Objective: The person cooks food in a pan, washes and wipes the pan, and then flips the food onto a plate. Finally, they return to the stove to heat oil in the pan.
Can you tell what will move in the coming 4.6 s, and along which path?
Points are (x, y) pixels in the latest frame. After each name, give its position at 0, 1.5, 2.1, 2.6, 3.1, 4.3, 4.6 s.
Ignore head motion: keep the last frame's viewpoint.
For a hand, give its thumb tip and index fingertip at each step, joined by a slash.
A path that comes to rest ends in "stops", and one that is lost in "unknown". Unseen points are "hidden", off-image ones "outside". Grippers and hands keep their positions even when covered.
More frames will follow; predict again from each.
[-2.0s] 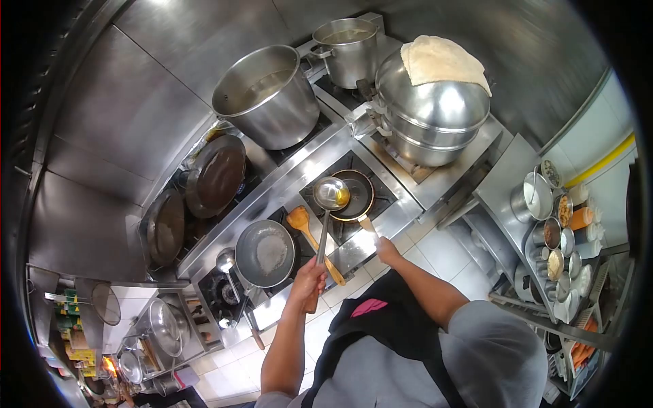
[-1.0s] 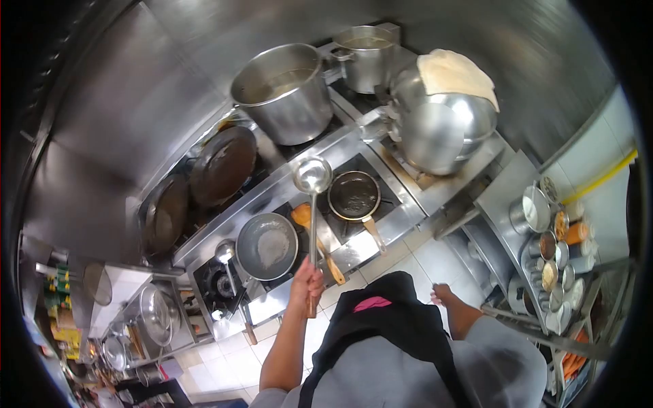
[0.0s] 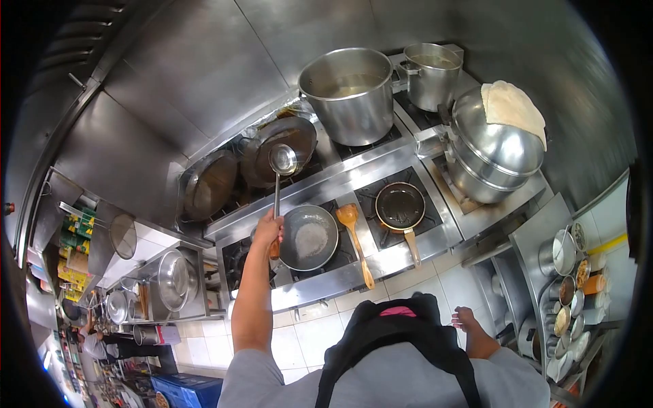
large steel ladle with wooden grip: (278, 189) (367, 226) (314, 251) (316, 258) stops
left hand: (284, 218)/(283, 211) (362, 286)/(355, 266) (326, 285)/(329, 286) (331, 365)/(328, 362) (374, 388)/(373, 385) (381, 407)/(379, 403) outside
right hand: (457, 308)/(455, 310) (417, 251)/(419, 256) (423, 241)/(425, 252) (426, 236)/(431, 242) (425, 230)/(433, 239) (411, 245)/(415, 250) (412, 243)/(415, 249)

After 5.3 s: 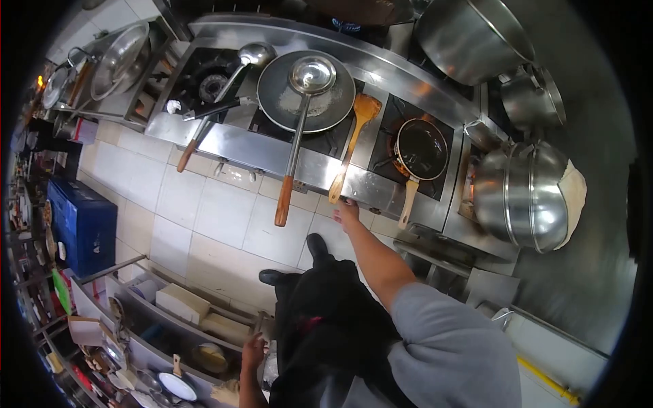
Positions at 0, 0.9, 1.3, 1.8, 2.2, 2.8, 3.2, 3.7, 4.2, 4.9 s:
frying pan with scorched gold underside: (178, 386) (178, 386) (178, 386) (178, 386) (180, 388) (153, 384) (65, 371) (62, 320) (76, 301) (161, 371)
white plate: (178, 386) (178, 386) (178, 386) (178, 386) (180, 389) (153, 384) hidden hidden hidden (160, 369)
left hand: (262, 340)/(263, 334) (268, 343)/(268, 337) (257, 367)/(254, 360) (183, 398)/(180, 398) (174, 388)/(173, 396) (142, 381)/(140, 388) unknown
right hand: (338, 199)/(345, 199) (344, 202)/(342, 203) (334, 231)/(340, 233) (179, 334)/(183, 329) (187, 379)/(185, 372) (176, 387)/(175, 380) (92, 384)/(87, 372) (125, 392)/(112, 361) outside/(166, 384) (208, 390)/(206, 381)

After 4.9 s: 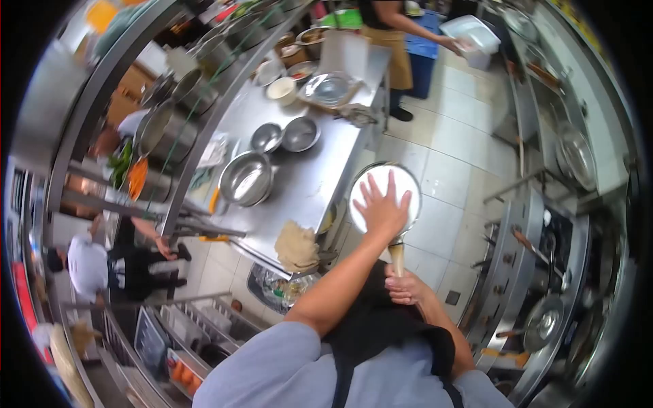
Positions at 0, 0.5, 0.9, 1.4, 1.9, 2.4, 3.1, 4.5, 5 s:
frying pan with scorched gold underside: (385, 202) (305, 192) (303, 196) (360, 154) (568, 269) (541, 399) outside outside outside
white plate: (385, 200) (305, 192) (302, 196) (363, 155) hidden hidden hidden hidden outside
left hand: (410, 195)/(391, 173) (319, 231)/(328, 233) (321, 228)/(326, 235) (363, 220)/(360, 221) (519, 278)/(525, 270) (533, 362)/(542, 361) outside outside outside
right hand: (390, 280)/(398, 277) (326, 240)/(331, 240) (331, 237)/(339, 239) (368, 151)/(377, 142) (576, 302)/(585, 281) outside/(545, 402) outside unknown

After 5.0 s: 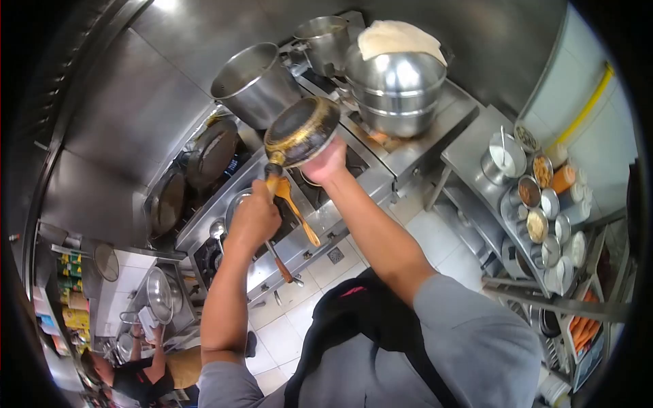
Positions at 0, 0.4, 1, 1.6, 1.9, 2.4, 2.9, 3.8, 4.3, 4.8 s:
frying pan with scorched gold underside: (302, 133) (301, 132) (296, 130) (270, 175) (267, 235) (299, 402) outside outside outside outside
white plate: (315, 153) (312, 144) (310, 141) (273, 173) (266, 234) (298, 403) outside outside outside outside
left hand: (272, 209)/(262, 193) (262, 205)/(255, 190) (257, 204)/(258, 193) (290, 244)/(286, 241) (308, 283)/(308, 282) (358, 398)/(356, 397) outside outside outside outside
right hand: (329, 124)/(305, 115) (327, 124)/(303, 117) (327, 123)/(302, 119) (265, 159)/(288, 155) (265, 247)/(263, 209) (306, 395)/(274, 385) outside (344, 376)/(338, 374) outside outside

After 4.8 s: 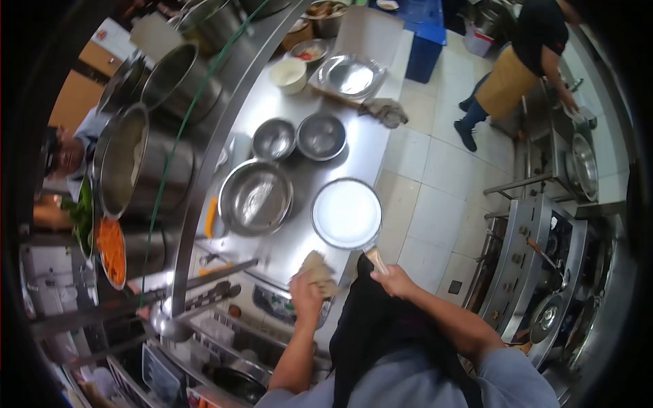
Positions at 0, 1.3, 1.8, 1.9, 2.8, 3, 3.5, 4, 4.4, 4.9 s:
small black frying pan: (503, 378) (503, 378) (503, 378) (503, 378) (503, 378) (503, 378) (505, 382) (508, 385) (508, 385) (508, 390)
frying pan with scorched gold underside: (347, 214) (469, 223) (379, 210) (353, 209) hidden hidden hidden hidden hidden hidden
white plate: (347, 213) (468, 222) (378, 209) (354, 208) hidden hidden hidden hidden hidden hidden
tan cloth: (317, 275) (300, 276) stops
gray rag: (386, 112) (337, 175) (298, 243) (286, 244) stops
left hand: (319, 284)/(312, 272) (346, 189)/(344, 176) (302, 271)/(301, 252) (296, 273)/(292, 252) (440, 244)/(442, 239) (429, 255)/(434, 250) (430, 287)/(431, 282) (456, 301)/(455, 297) (496, 355)/(495, 351) (510, 354)/(518, 349)
right hand: (374, 275)/(383, 282) (457, 300)/(460, 306) (405, 276)/(411, 277) (383, 269)/(388, 271) (462, 356)/(459, 353) (479, 389)/(477, 382) (486, 388)/(479, 385) stops

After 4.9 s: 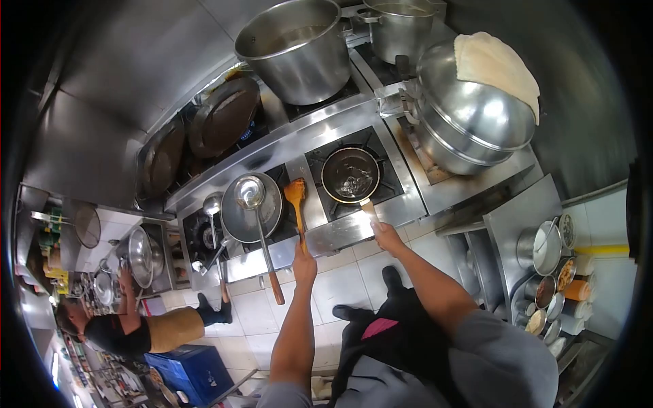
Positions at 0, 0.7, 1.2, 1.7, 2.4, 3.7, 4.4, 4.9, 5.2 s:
small black frying pan: (351, 175) (355, 174) (357, 174) (357, 174) (341, 173) (301, 382) stops
wooden spatula: (299, 214) (326, 192) (321, 182) (308, 213) (312, 222) stops
left hand: (309, 252)/(298, 241) (313, 232)/(315, 212) (309, 232)/(309, 211) (326, 252)/(315, 243) (329, 359)/(326, 356) outside outside outside outside
right hand: (373, 223)/(375, 233) (371, 224)/(371, 230) (371, 223)/(372, 232) (391, 216)/(396, 224) (374, 212)/(380, 222) outside outside outside outside

